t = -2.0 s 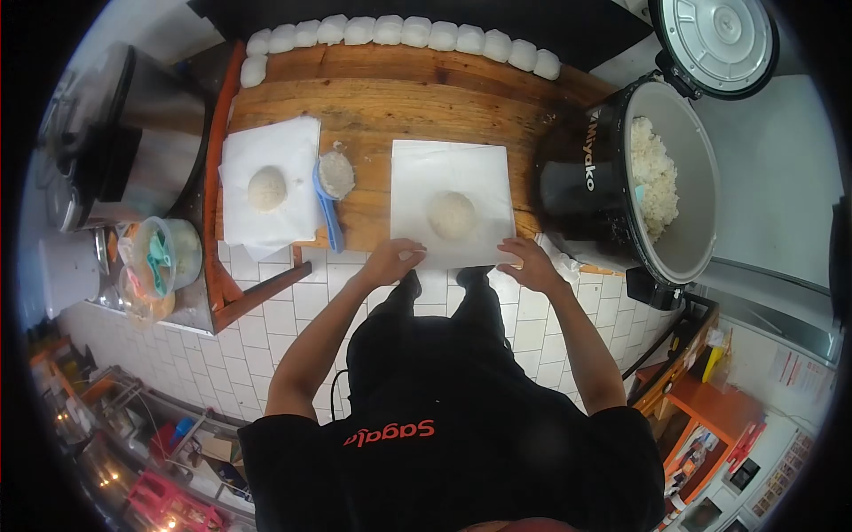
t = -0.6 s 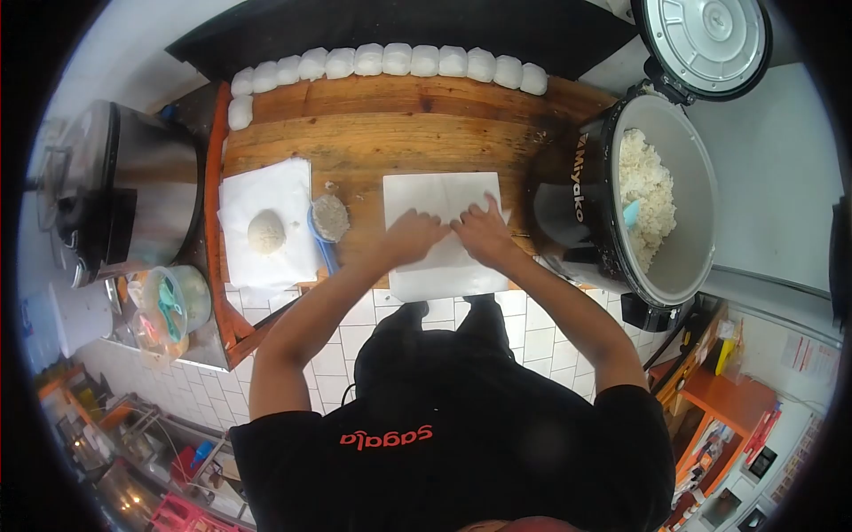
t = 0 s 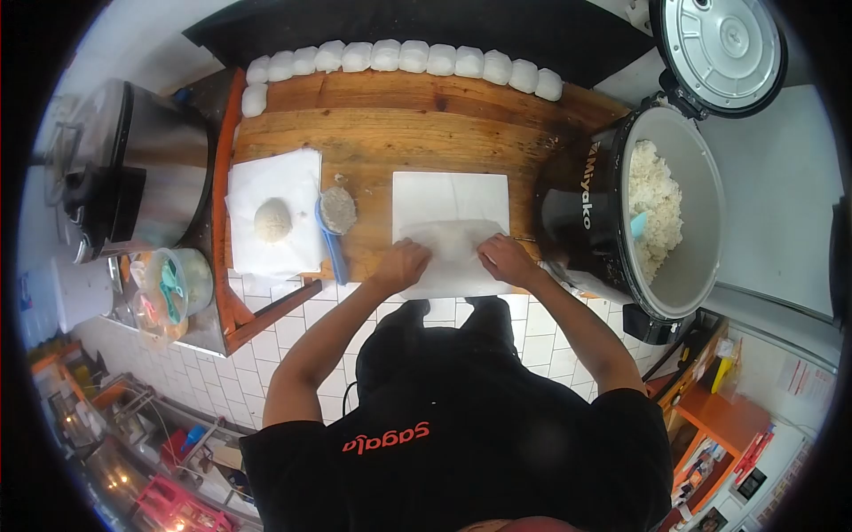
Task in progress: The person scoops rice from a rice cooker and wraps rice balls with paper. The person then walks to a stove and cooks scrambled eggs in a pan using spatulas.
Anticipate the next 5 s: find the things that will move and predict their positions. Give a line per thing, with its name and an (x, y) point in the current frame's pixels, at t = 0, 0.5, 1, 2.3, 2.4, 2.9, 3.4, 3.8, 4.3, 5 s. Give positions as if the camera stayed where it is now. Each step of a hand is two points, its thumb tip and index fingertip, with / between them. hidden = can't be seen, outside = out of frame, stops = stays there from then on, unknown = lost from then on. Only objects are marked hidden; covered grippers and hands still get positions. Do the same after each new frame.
rice ball with white paper wrapper: (453, 245) (452, 235) (451, 239) (270, 115) (271, 99) (280, 96) stops
blue plastic rice scoop mold: (332, 227) (332, 227) (332, 227) (332, 227) (332, 227) (336, 220) (449, 242) stops
left hand: (426, 263)/(424, 254) (431, 250)/(426, 242) (430, 243)/(417, 223) (266, 270)/(255, 252) (270, 285)/(266, 267) (260, 272)/(262, 263) (260, 275)/(260, 271) (243, 264)/(241, 258) (240, 224)/(226, 209) (249, 245)/(251, 237)
right hand: (483, 259)/(479, 249) (477, 250)/(475, 242) (472, 242)/(481, 237) (250, 94)/(285, 90) (261, 87)/(281, 83) (319, 248)/(333, 240) (439, 257)/(424, 258) (302, 252)/(300, 223) (261, 231)/(256, 222) (281, 219)/(277, 217)

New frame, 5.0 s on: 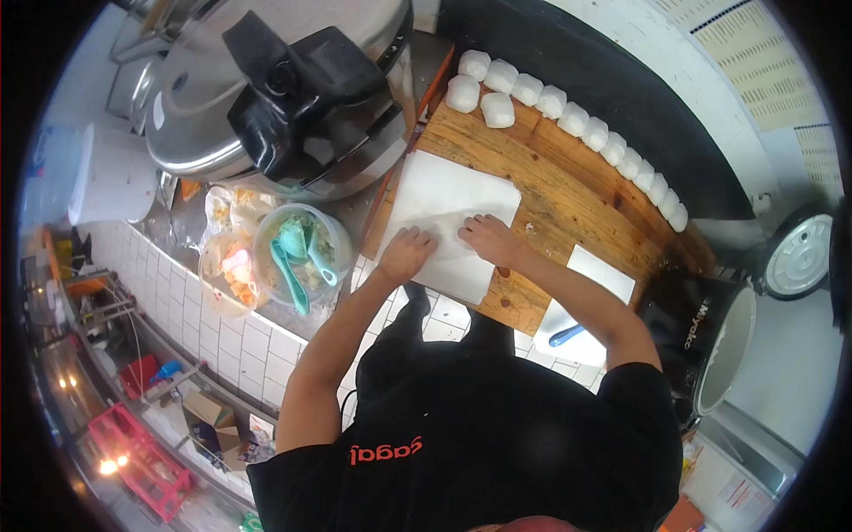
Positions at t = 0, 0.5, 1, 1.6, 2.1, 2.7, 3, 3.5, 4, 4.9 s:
rice ball with white paper wrapper: (449, 235) (452, 233) (449, 234) (455, 239) (499, 244) (556, 141) (529, 121) (521, 117) stops
blue plastic rice scoop mold: (567, 334) (567, 334) (567, 334) (567, 334) (567, 334) (567, 334) (567, 334) (567, 334) (600, 303) (543, 241)
left hand: (426, 252)/(430, 245) (428, 248)/(425, 234) (432, 254)/(429, 248) (428, 244)/(435, 231) (476, 245)/(481, 233) (524, 126)/(510, 95) (501, 119)/(499, 88) (551, 164)/(543, 140) (596, 329)/(594, 313) (571, 345)/(577, 336)
right hand: (471, 243)/(468, 239) (478, 236)/(475, 227) (476, 247)/(474, 244) (478, 240)/(482, 232) (494, 253)/(503, 222) (559, 118)/(571, 126) (525, 122)/(543, 126) (569, 239)/(569, 232) (582, 366)/(593, 345) (595, 353)/(593, 350)

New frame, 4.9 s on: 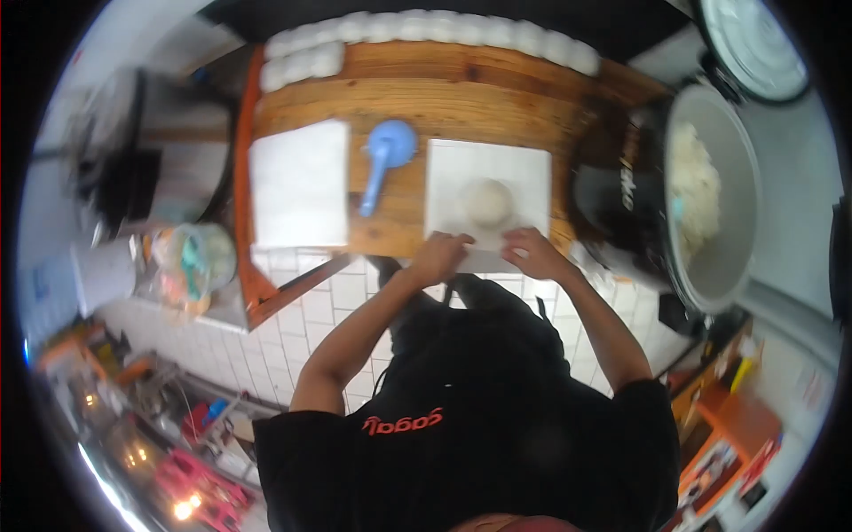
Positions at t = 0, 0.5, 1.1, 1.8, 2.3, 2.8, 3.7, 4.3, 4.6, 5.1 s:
rice ball with white paper wrapper: (487, 203) (463, 226) (445, 226) (461, 209) (449, 217) (465, 195) (490, 202) stops
left hand: (464, 256)/(471, 242) (460, 250)/(458, 228) (446, 215)/(429, 197) (450, 176)/(414, 150) (445, 233)/(446, 234) (443, 163)/(432, 159) (462, 218)/(464, 213) (465, 198)/(457, 183) (464, 212)/(467, 205) (470, 199)/(459, 193)
right hand: (507, 256)/(507, 254) (522, 253)/(523, 245) (482, 222)/(482, 209) (495, 196)/(494, 181) (493, 200)/(498, 192) (494, 192)/(493, 147) (519, 218)/(517, 213) (514, 200)/(517, 188) (516, 216)/(515, 212) (508, 206)/(519, 195)

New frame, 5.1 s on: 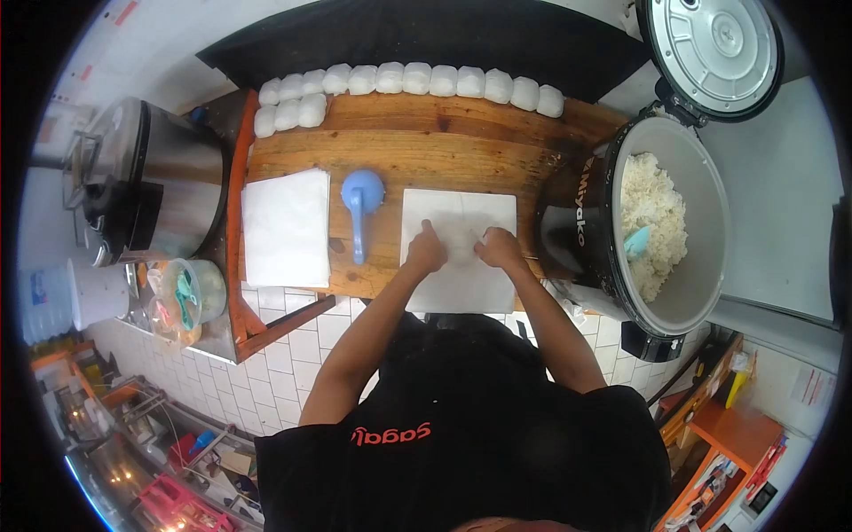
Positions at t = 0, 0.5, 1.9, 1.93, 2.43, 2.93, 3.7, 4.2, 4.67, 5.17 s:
rice ball with white paper wrapper: (461, 245) (426, 239) hidden hidden hidden hidden hidden hidden hidden hidden
left hand: (440, 244)/(431, 239) (405, 254)/(409, 239) (284, 433)/(295, 438) (286, 435)/(293, 438) (209, 432)/(215, 431) (141, 413)/(145, 409) (114, 378)/(118, 380) (98, 364)/(98, 362) (82, 343)/(85, 345) (72, 334)/(74, 335)
right hand: (476, 249)/(487, 238) (450, 235)/(447, 216) (229, 181)/(241, 174) (206, 203)/(216, 198) (145, 434)/(147, 432) (126, 433)/(128, 431) (103, 334)/(104, 332) (83, 330)/(85, 327) (75, 317)/(76, 316) (70, 306)/(70, 304)

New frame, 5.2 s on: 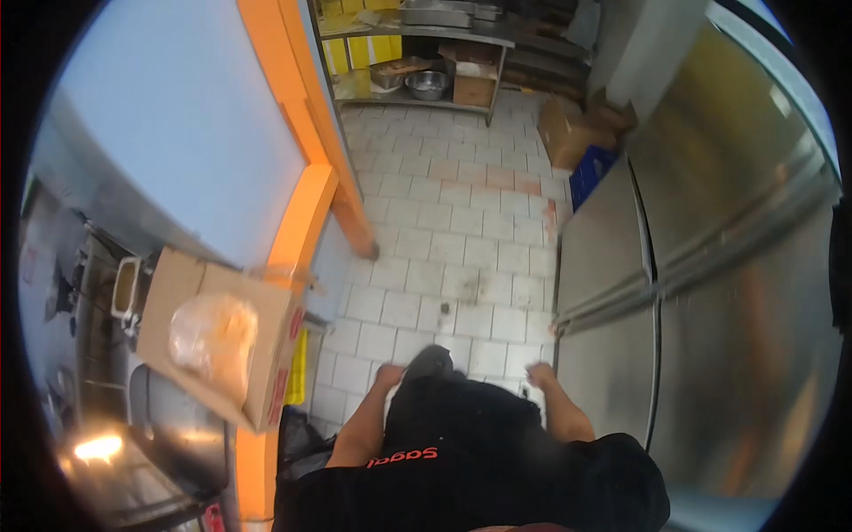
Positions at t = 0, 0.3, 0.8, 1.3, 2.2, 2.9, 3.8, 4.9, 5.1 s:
yellow-orange spatula: hidden hidden hidden hidden (117, 146) (107, 160) (85, 163) stops
left hand: (408, 371)/(400, 375) (382, 309)/(381, 319) (374, 66)/(372, 72) (314, 137)/(316, 141) (211, 138)/(213, 139) (121, 172)/(122, 175) (97, 166)/(99, 165) stops
right hand: (526, 375)/(532, 375) (462, 165)/(461, 171) (455, 122)/(456, 125) (328, 53)/(330, 55) (197, 109)/(199, 108) (112, 166)/(116, 165) (89, 155)/(90, 155) stops

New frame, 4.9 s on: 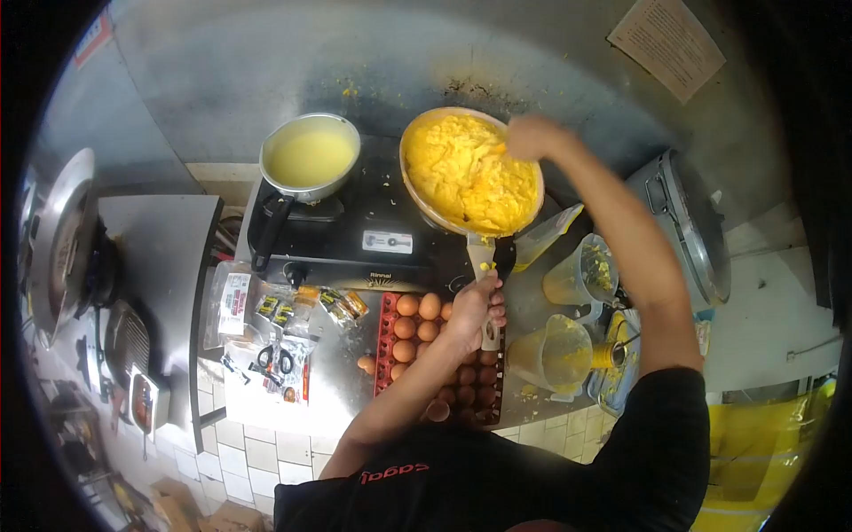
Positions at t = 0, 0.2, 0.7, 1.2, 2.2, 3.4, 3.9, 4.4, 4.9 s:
yellow-orange spatula: (494, 154) (512, 171) (512, 148) (521, 169) (552, 192) (522, 159) (498, 130) (498, 141) (504, 155)
right hand: (520, 150)/(525, 149) (552, 156)/(562, 158) (545, 139)/(553, 143) (540, 184)/(544, 178) (595, 204)/(579, 194) (559, 162)/(567, 166) (508, 134)/(506, 135) (534, 133)/(534, 132) (506, 152)/(513, 160)

